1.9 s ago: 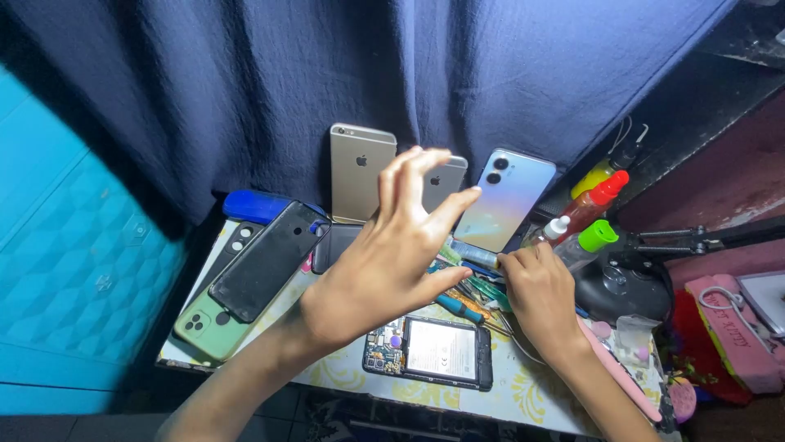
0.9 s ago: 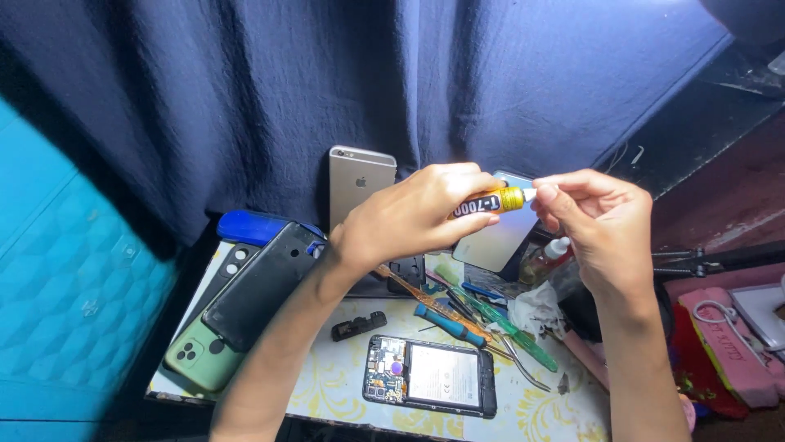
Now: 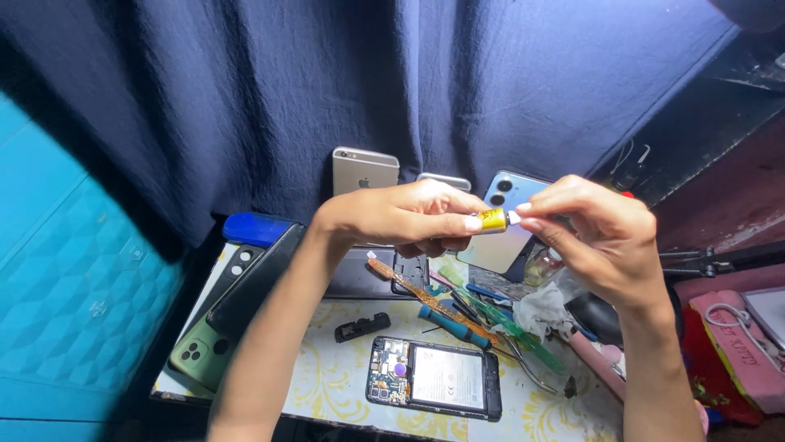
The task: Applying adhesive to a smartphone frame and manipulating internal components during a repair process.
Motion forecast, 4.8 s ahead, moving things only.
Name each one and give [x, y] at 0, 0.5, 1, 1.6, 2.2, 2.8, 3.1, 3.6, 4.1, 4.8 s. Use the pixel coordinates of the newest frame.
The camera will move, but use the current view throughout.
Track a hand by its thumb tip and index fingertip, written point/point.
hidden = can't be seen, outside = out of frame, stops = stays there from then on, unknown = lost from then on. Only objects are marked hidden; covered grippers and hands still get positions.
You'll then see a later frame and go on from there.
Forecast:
yellow T-7000 glue tube: [486, 221] [469, 213] [461, 221] [459, 223] [460, 224] [459, 226] [457, 226] [455, 225] stops
white glue cap with pin: [516, 217] [520, 214] [512, 221] [512, 223] [513, 224] [512, 225] [525, 224] [535, 222] stops
left hand: [475, 230]/[505, 234] [482, 226]/[496, 213] [474, 238]/[484, 227] [472, 237]/[484, 227] [472, 239]/[483, 227] [470, 240]/[482, 230] [467, 238]/[478, 232] [464, 238]/[476, 230] [460, 238]/[471, 230] [458, 238]/[468, 228]
right hand: [525, 226]/[524, 213] [539, 226]/[527, 219] [521, 226]/[525, 215] [519, 229]/[528, 221] [519, 230]/[526, 222] [520, 232]/[525, 223] [535, 229]/[536, 222] [545, 227]/[549, 220] stops

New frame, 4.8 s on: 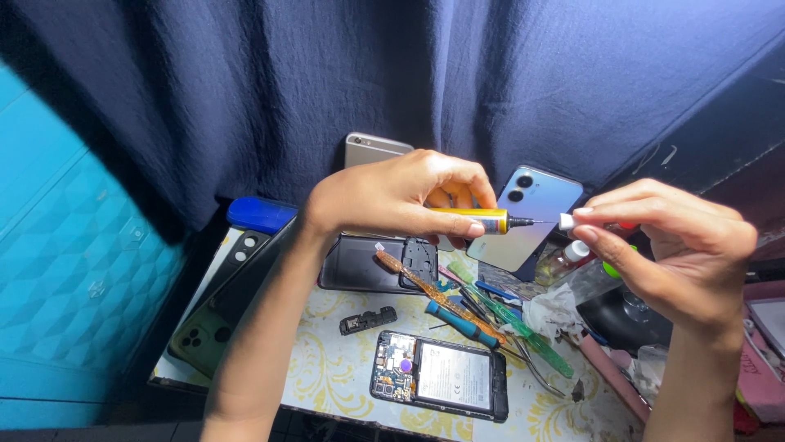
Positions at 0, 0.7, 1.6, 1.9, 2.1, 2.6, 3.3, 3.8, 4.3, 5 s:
yellow T-7000 glue tube: [472, 219] [452, 193] [439, 182] stops
white glue cap with pin: [567, 222] [560, 286] [412, 344] stops
left hand: [483, 234]/[492, 224] [462, 208]/[465, 193] [453, 195]/[448, 180] [454, 199]/[447, 182] [454, 198]/[446, 184] [454, 199]/[446, 185] [448, 200]/[446, 182] stops
right hand: [571, 226]/[580, 217] [572, 290]/[580, 275] [414, 342]/[412, 346] stops

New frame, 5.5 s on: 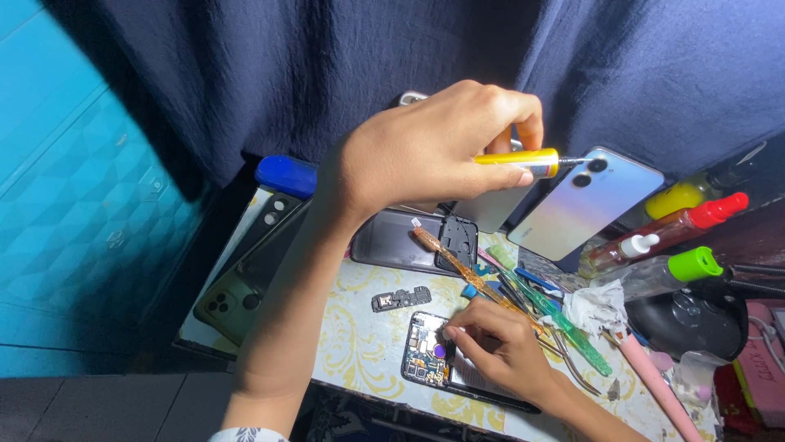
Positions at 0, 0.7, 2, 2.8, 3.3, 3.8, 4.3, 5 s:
yellow T-7000 glue tube: [520, 162] [519, 163] [516, 162] [514, 161] [513, 162] [513, 163] [520, 188] [565, 248]
white glue cap with pin: [446, 331] [447, 333] [448, 333] [446, 334] [447, 332] [449, 333] [522, 271] [726, 294]
left hand: [529, 178]/[526, 156] [528, 178]/[526, 159] [524, 176]/[520, 156] [522, 177]/[517, 156] [519, 179]/[516, 158] [520, 180]/[515, 158] [527, 211]/[533, 188] [554, 282]/[597, 250]
right hand: [450, 330]/[448, 335] [449, 331]/[448, 336] [451, 331]/[450, 335] [449, 333]/[447, 336] [451, 331]/[449, 337] [451, 330]/[449, 337] [530, 270]/[530, 263] [783, 290]/[756, 296]

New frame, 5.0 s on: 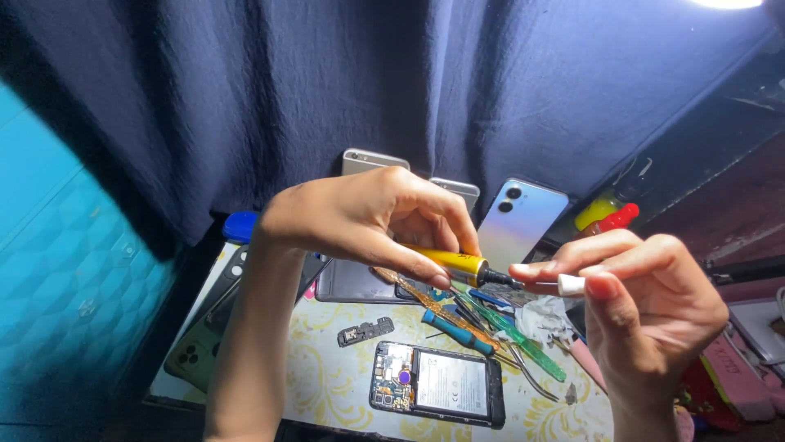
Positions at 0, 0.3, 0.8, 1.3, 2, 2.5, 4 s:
yellow T-7000 glue tube: [449, 264] [455, 264] [457, 266] [457, 266] [461, 264] [463, 261] [484, 256]
white glue cap with pin: [570, 286] [555, 290] [566, 290] [565, 290] [567, 286] [569, 280] [535, 262]
left hand: [440, 291]/[476, 264] [444, 290]/[477, 265] [450, 294]/[481, 268] [451, 294]/[482, 268] [451, 291]/[482, 265] [455, 292]/[485, 259] [487, 283]/[499, 255]
right hand: [598, 277]/[594, 285] [578, 282]/[580, 291] [596, 277]/[593, 290] [591, 275]/[593, 289] [591, 276]/[602, 287] [598, 281]/[606, 279] [537, 276]/[541, 260]

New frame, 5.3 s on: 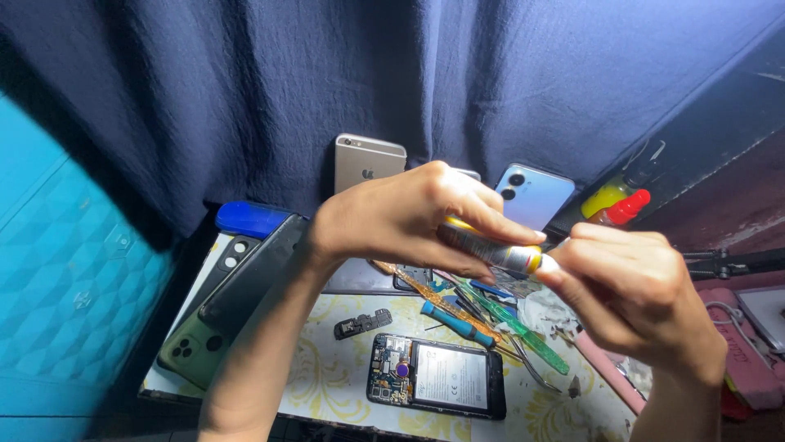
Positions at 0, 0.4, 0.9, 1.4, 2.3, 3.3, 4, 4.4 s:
yellow T-7000 glue tube: [493, 248] [500, 244] [526, 223] [517, 203] [532, 274] [523, 278] stops
white glue cap with pin: [548, 264] [570, 252] [556, 226] [570, 214] [542, 299] [520, 311] stops
opened smartphone with exposed battery and circuit board: [435, 376] [435, 376] [435, 376] [435, 376] [435, 376] [432, 379] [428, 383] [446, 362]
left hand: [492, 278]/[544, 242] [505, 275]/[556, 224] [499, 230]/[551, 206] [489, 195]/[567, 202] [449, 237]/[470, 157] [449, 266]/[472, 232] [383, 374]/[367, 324] [422, 364]/[414, 319]
right hand: [539, 271]/[571, 286] [570, 256]/[565, 256] [553, 223]/[558, 244] [573, 219]/[567, 208] [534, 298]/[548, 319] [431, 420]/[431, 340] [435, 420]/[440, 340] [448, 403]/[461, 322]

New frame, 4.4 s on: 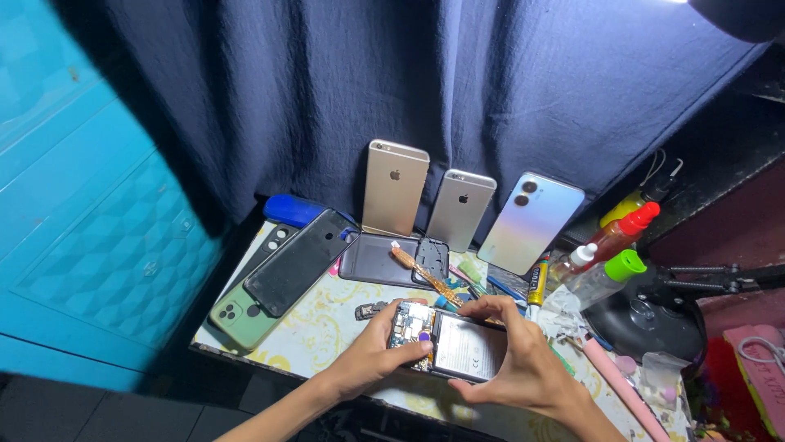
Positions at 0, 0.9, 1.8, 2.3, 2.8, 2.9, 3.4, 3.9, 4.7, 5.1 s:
opened smartphone with exposed battery and circuit board: [454, 344] [465, 302] [471, 314] [470, 314] [469, 312] [469, 311] [469, 312] stops
left hand: [431, 343]/[429, 307] [443, 298]/[449, 268] [446, 317]/[452, 283] [445, 319]/[453, 281] [438, 311]/[451, 282] [434, 310]/[451, 281] [436, 303]/[450, 283] [440, 311]/[448, 287] stops
right hand: [453, 383]/[470, 311] [456, 338]/[455, 294] [449, 349]/[452, 311] [448, 349]/[452, 313] [445, 348]/[446, 316] [445, 350]/[446, 316] [445, 350]/[446, 317] [444, 350]/[444, 320] [446, 351]/[446, 323] [442, 353]/[453, 316]

